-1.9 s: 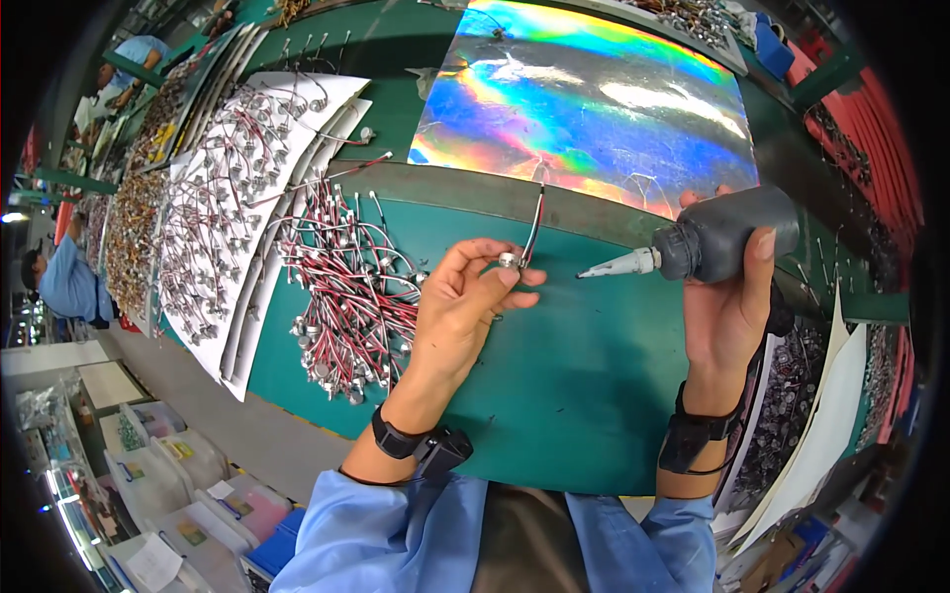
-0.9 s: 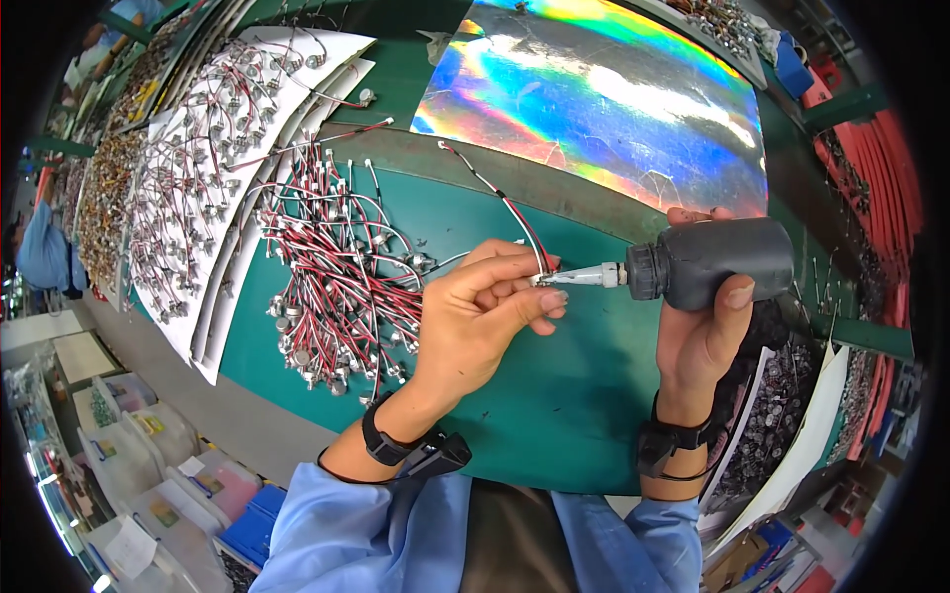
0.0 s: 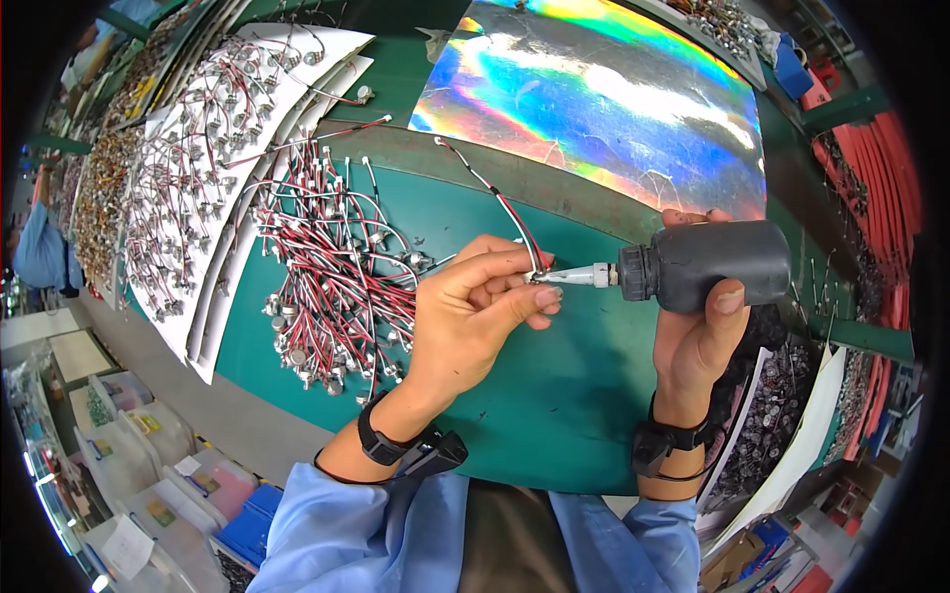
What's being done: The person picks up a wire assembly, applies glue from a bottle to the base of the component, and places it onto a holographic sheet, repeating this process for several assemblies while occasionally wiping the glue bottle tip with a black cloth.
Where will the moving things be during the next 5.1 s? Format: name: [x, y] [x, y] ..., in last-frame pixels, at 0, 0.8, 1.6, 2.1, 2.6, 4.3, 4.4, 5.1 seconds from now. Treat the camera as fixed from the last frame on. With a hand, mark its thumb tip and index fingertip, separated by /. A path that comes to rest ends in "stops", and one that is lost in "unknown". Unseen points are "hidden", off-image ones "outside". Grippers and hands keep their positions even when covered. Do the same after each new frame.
dark glue bottle with nozzle: [698, 267] [708, 270] [707, 290] [711, 285] [714, 285] [796, 250] stops
red-white wire assembly with metal component: [511, 209] [510, 210] [509, 214] [506, 211] [507, 211] outside outside outside
left hand: [543, 293]/[546, 264] [540, 293]/[542, 262] [540, 293]/[542, 262] [539, 293]/[536, 265] [542, 294]/[534, 264] [463, 9]/[449, 5] [465, 18]/[451, 14] outside/[461, 3]
right hand: [740, 296]/[722, 208] [739, 306]/[728, 209] [723, 330]/[728, 220] [730, 323]/[731, 220] [732, 320]/[735, 222] [825, 264]/[804, 232] [826, 262]/[805, 230] [835, 253]/[811, 217]

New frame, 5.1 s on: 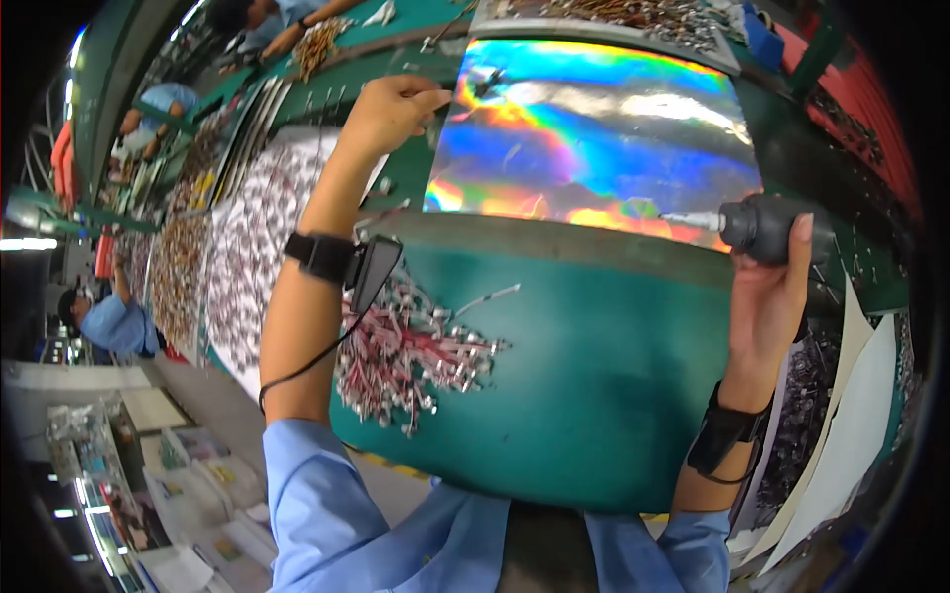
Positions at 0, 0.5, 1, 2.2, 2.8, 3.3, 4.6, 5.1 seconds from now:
dark glue bottle with nozzle: [770, 230] [740, 241] [746, 240] [641, 281] [635, 302] [632, 304] [638, 303] [638, 295]
red-white wire assembly with metal component: hidden [407, 276] [356, 239] [500, 255] stops
left hand: [444, 101]/[436, 104] [439, 323]/[440, 309] [334, 281]/[329, 258] [512, 323]/[509, 300] [520, 331]/[512, 313] stops
right hand: [805, 221]/[776, 194] [786, 228]/[750, 197] [790, 230]/[759, 194] [646, 294]/[665, 222] [626, 331]/[664, 237] [620, 342]/[669, 240] [624, 335]/[674, 239] [623, 321]/[667, 236]

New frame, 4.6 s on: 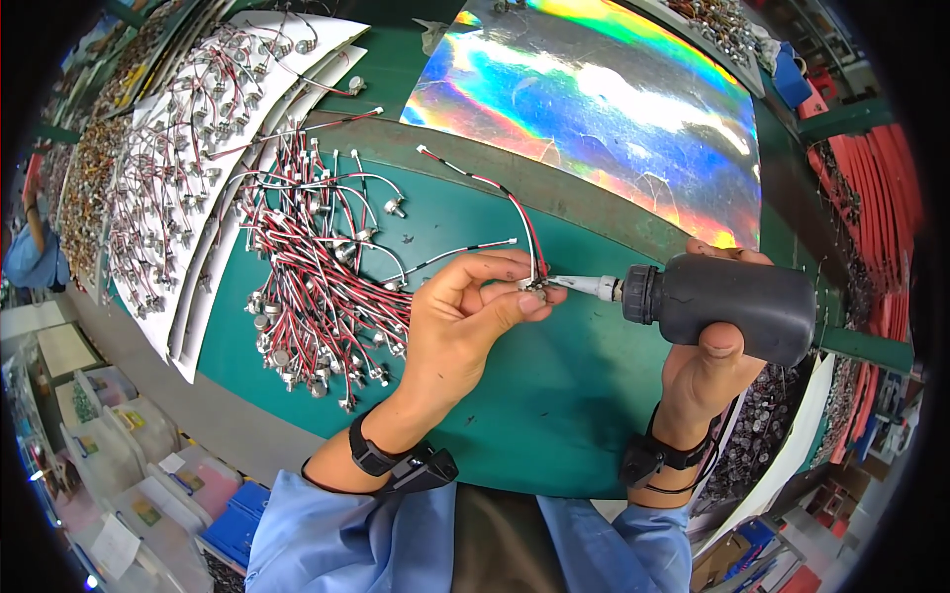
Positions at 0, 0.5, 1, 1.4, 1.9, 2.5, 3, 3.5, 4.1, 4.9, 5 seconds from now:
dark glue bottle with nozzle: [714, 304] [712, 293] [783, 268] [791, 267] [790, 261] [768, 281] [782, 301] [733, 306] [725, 304] [739, 272] [740, 269]
red-white wire assembly with metal component: [517, 205] [517, 198] [463, 70] [461, 6] outside stops
red-white wire assembly with metal component: hidden hidden hidden hidden hidden [396, 181] [538, 209] [524, 207] stops
left hand: [529, 297]/[523, 273] [526, 295]/[524, 271] [471, 122]/[458, 96] [465, 17]/[451, 15] outside [419, 202]/[392, 199] [540, 272]/[543, 251] [543, 290]/[545, 262] stops
right hand: [722, 347]/[746, 240] [717, 328]/[737, 234] [800, 275]/[797, 239] [810, 274]/[803, 240] [822, 277]/[805, 231] [794, 299]/[790, 231] [816, 335]/[802, 245] [745, 348]/[754, 238] [731, 343]/[749, 238] unknown

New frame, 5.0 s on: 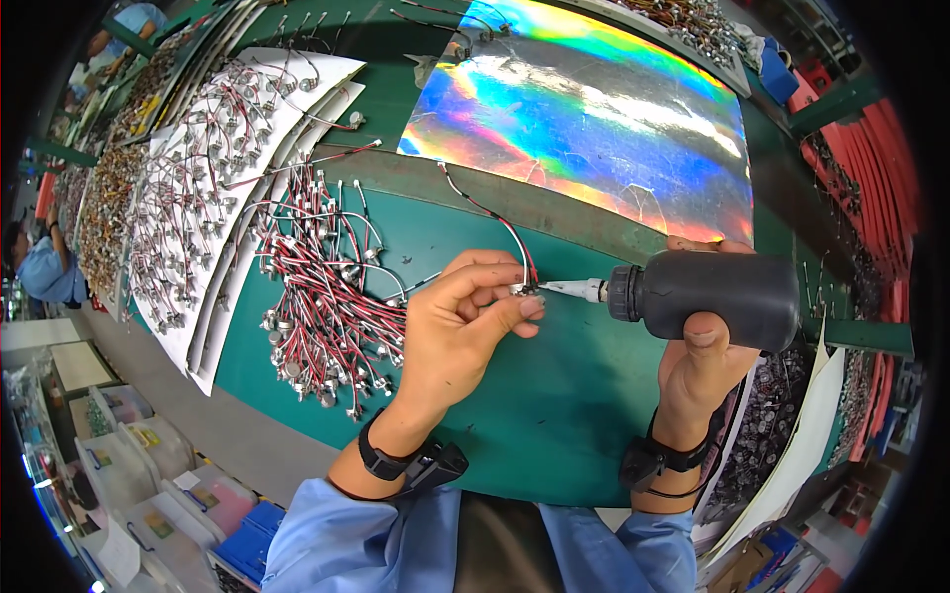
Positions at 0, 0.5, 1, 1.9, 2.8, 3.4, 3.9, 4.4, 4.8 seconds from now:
dark glue bottle with nozzle: [714, 264] [722, 250] [783, 262] [781, 269] [765, 271] [777, 280] [747, 278] [700, 294] [697, 298]
red-white wire assembly with metal component: [509, 227] [492, 217] outside [502, 12] stops
red-white wire assembly with metal component: hidden hidden hidden hidden [429, 307] [364, 200] [486, 206] [495, 211] [500, 210]
left hand: [525, 302]/[527, 274] [493, 269]/[489, 244] [509, 16]/[497, 6] [426, 146]/[414, 128] [428, 310]/[433, 287] [296, 228]/[292, 183] [472, 255]/[469, 230] [516, 295]/[513, 269] [522, 300]/[521, 277]

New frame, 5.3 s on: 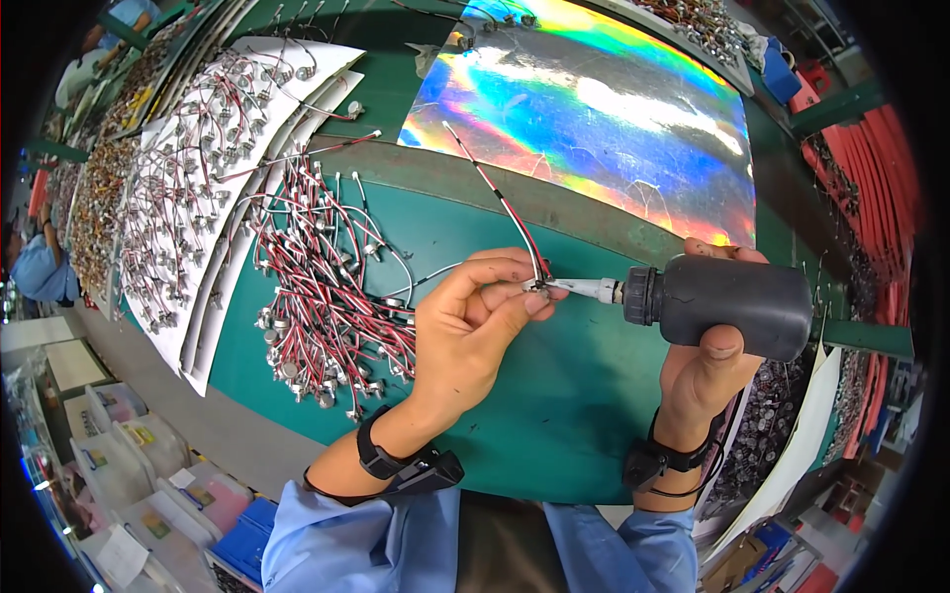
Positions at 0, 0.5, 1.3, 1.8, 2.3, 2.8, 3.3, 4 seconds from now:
dark glue bottle with nozzle: [712, 302] [714, 302] [728, 268] [790, 271] [799, 272] [801, 272] [769, 265] [791, 281]
red-white wire assembly with metal component: [508, 208] [506, 207] [503, 206] outside [544, 19] stops
right hand: [726, 349]/[737, 239] [725, 347]/[739, 239] [746, 289]/[754, 227] [811, 280]/[800, 243] [820, 281]/[810, 251] [832, 279]/[812, 236] [801, 271]/[779, 222] [826, 300]/[808, 241]

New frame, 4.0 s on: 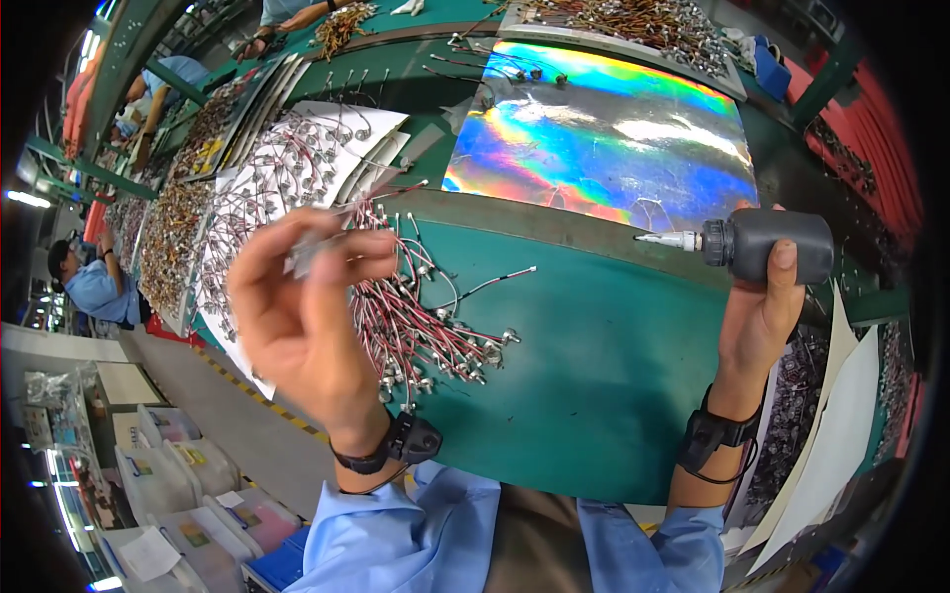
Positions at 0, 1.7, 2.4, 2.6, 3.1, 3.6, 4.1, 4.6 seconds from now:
dark glue bottle with nozzle: [763, 245] [672, 272] [673, 272] [672, 271] [675, 272] [723, 242] [817, 260] [824, 265]
red-white wire assembly with metal component: [353, 212] [507, 218] [509, 220] [510, 220] [507, 215] [502, 210] [551, 38] [576, 58]
left hand: [337, 245]/[309, 213] [542, 297]/[532, 277] stops
right hand: [792, 247]/[778, 207] [676, 295]/[695, 223] [672, 299]/[699, 224] [670, 298]/[698, 223] [673, 299]/[703, 222] [716, 246]/[752, 207] [835, 261]/[838, 241] [845, 268]/[843, 246]

